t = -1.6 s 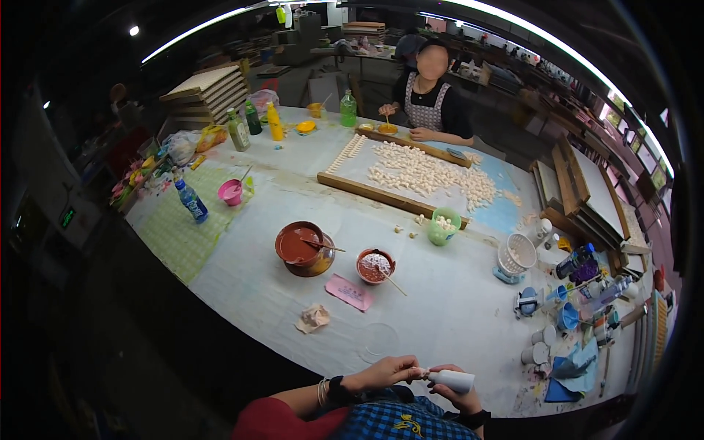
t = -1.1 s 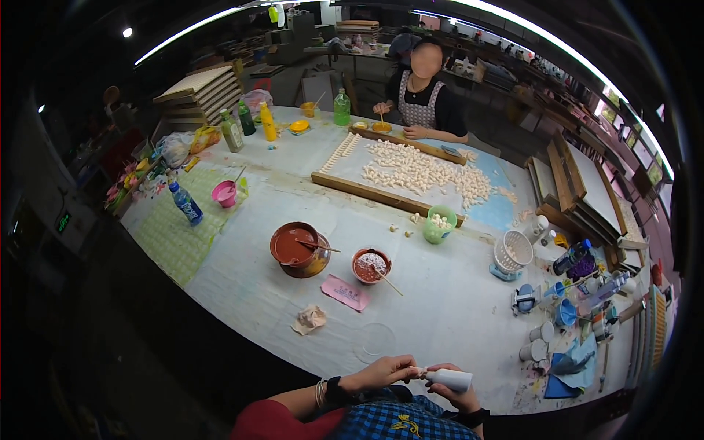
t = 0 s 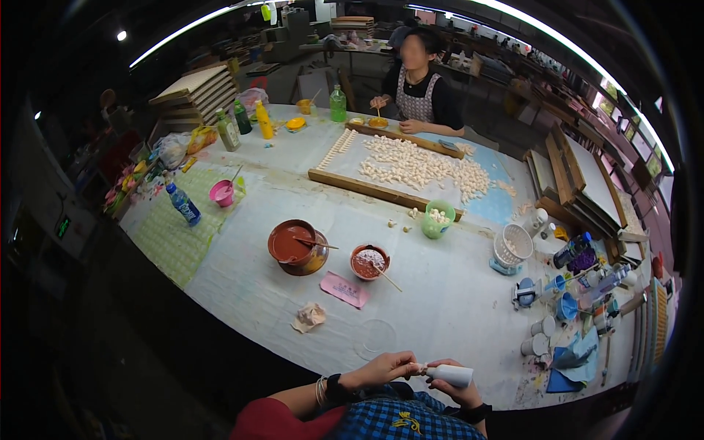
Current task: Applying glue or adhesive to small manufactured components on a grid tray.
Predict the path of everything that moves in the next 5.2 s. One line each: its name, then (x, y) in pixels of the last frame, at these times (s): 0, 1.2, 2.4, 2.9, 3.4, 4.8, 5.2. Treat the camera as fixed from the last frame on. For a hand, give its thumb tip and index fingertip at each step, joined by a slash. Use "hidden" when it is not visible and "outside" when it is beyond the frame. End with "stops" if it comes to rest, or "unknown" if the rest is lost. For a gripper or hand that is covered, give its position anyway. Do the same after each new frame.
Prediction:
white squeeze bottle with nozzle: (453, 375) (452, 376) (453, 375) (452, 375) (456, 376) (451, 397) outside
small crumpled tissue wad: (422, 370) (420, 368) (420, 368) (421, 368) (423, 370) (416, 381) (447, 420)
left hand: (423, 367)/(421, 370) (419, 367)/(418, 371) (421, 367)/(420, 370) (422, 367)/(420, 370) (424, 367)/(422, 370) (419, 382)/(416, 386) (449, 421)/(445, 424)
right hand: (438, 382)/(438, 368) (436, 383)/(437, 368) (437, 382)/(437, 367) (438, 382)/(438, 367) (439, 383)/(440, 367) (434, 404)/(437, 388) outside/(466, 433)

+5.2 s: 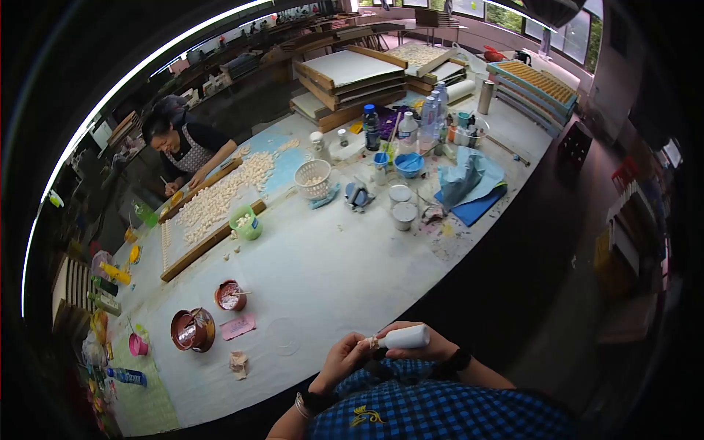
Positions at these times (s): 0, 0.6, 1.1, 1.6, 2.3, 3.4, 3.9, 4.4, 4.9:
white squeeze bottle with nozzle: (407, 338) (542, 342) (574, 299) (587, 228) (594, 178) hidden (453, 241) (456, 237) (458, 233)
small crumpled tissue wad: (371, 343) (511, 339) (552, 293) (571, 220) hidden hidden hidden hidden (452, 259)
left hand: (371, 342)/(375, 346) (513, 336)/(508, 340) (555, 286)/(549, 293) (573, 214)/(570, 223) (586, 178)/(584, 185) (498, 242)/(501, 242) (445, 268)/(451, 267) (442, 268)/(446, 267) (451, 259)/(455, 259)
right hand: (395, 357)/(387, 339) (531, 351)/(529, 338) (567, 302)/(565, 292) (581, 228)/(578, 223) (595, 179)/(588, 178) (511, 226)/(503, 227) (459, 249)/(452, 253) (455, 251)/(447, 254) (465, 245)/(456, 248)

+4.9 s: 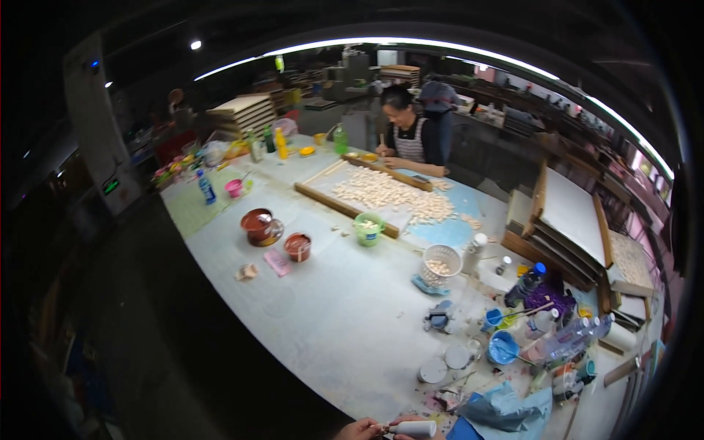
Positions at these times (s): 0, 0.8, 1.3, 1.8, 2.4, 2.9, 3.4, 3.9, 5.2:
white squeeze bottle with nozzle: (416, 429) (461, 437) (467, 434) (472, 435) (464, 437) (467, 439) (524, 426) outside outside
small crumpled tissue wad: (385, 429) (429, 432) (434, 430) (439, 427) (430, 432) (436, 432) hidden hidden (429, 433)
left hand: (383, 429)/(386, 432) (430, 430)/(433, 434) (433, 427)/(435, 428) (438, 427)/(440, 429) (433, 430)/(434, 434) (437, 429)/(441, 433) (497, 419)/(493, 424) outside (429, 430)/(428, 437)
right hand: (401, 439)/(397, 431) outside/(447, 435) outside/(453, 429) outside/(457, 428) outside/(450, 437) outside/(453, 434) (499, 431)/(495, 425) outside outside/(447, 434)

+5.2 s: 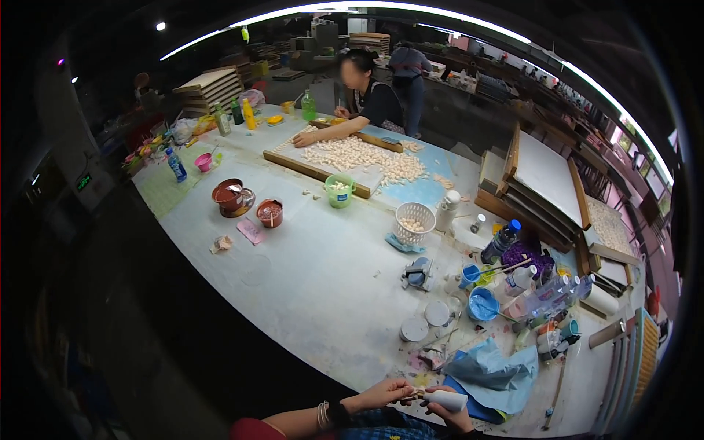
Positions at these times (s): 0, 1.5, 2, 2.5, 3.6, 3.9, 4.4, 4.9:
left hand: (417, 388)/(418, 396) (502, 353)/(504, 344) unknown

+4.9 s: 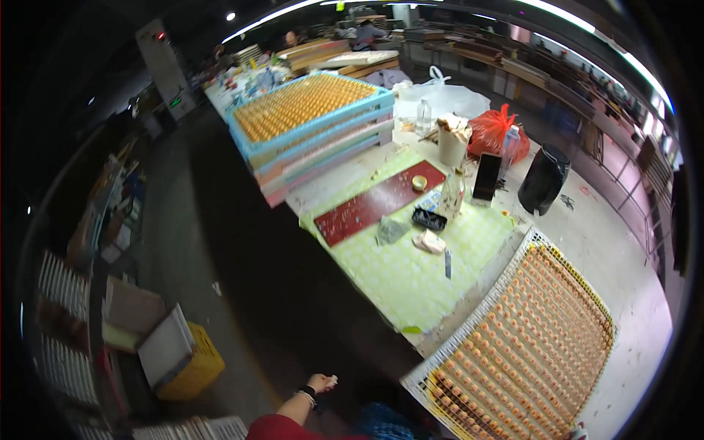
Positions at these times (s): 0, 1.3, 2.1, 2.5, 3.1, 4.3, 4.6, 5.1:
white squeeze bottle with nozzle: (579, 433) outside outside outside outside outside stops
small crumpled tissue wad: (333, 379) outside outside (351, 359) (380, 344) hidden hidden hidden
white and yellow grid tray of orange pieces: (521, 348) (521, 348) (521, 348) (521, 348) (525, 369) (515, 363) stops
left hand: (338, 376)/(340, 382) outside outside (354, 364)/(357, 350) (381, 348)/(386, 340) (534, 418)/(530, 415) (539, 405)/(541, 399) (535, 404)/(537, 398)
right hand: (586, 439)/(582, 427) outside outside outside outside outside unknown

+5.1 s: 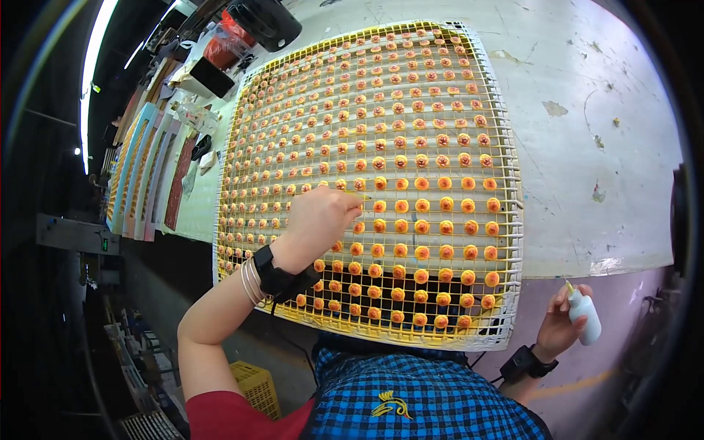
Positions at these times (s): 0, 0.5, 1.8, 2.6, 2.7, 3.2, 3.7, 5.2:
white squeeze bottle with nozzle: (585, 317) hidden (420, 406) (526, 354) (529, 347) (530, 349) (538, 375) (610, 285)
small crumpled tissue wad: hidden hidden (364, 372) hidden hidden hidden (279, 324) hidden
left hand: (365, 212)/(363, 203) (365, 234)/(362, 225) (363, 363)/(383, 366) (428, 287)/(431, 270) (427, 284)/(430, 269) (405, 302)/(405, 294) (311, 318)/(309, 317) (404, 192)/(403, 184)

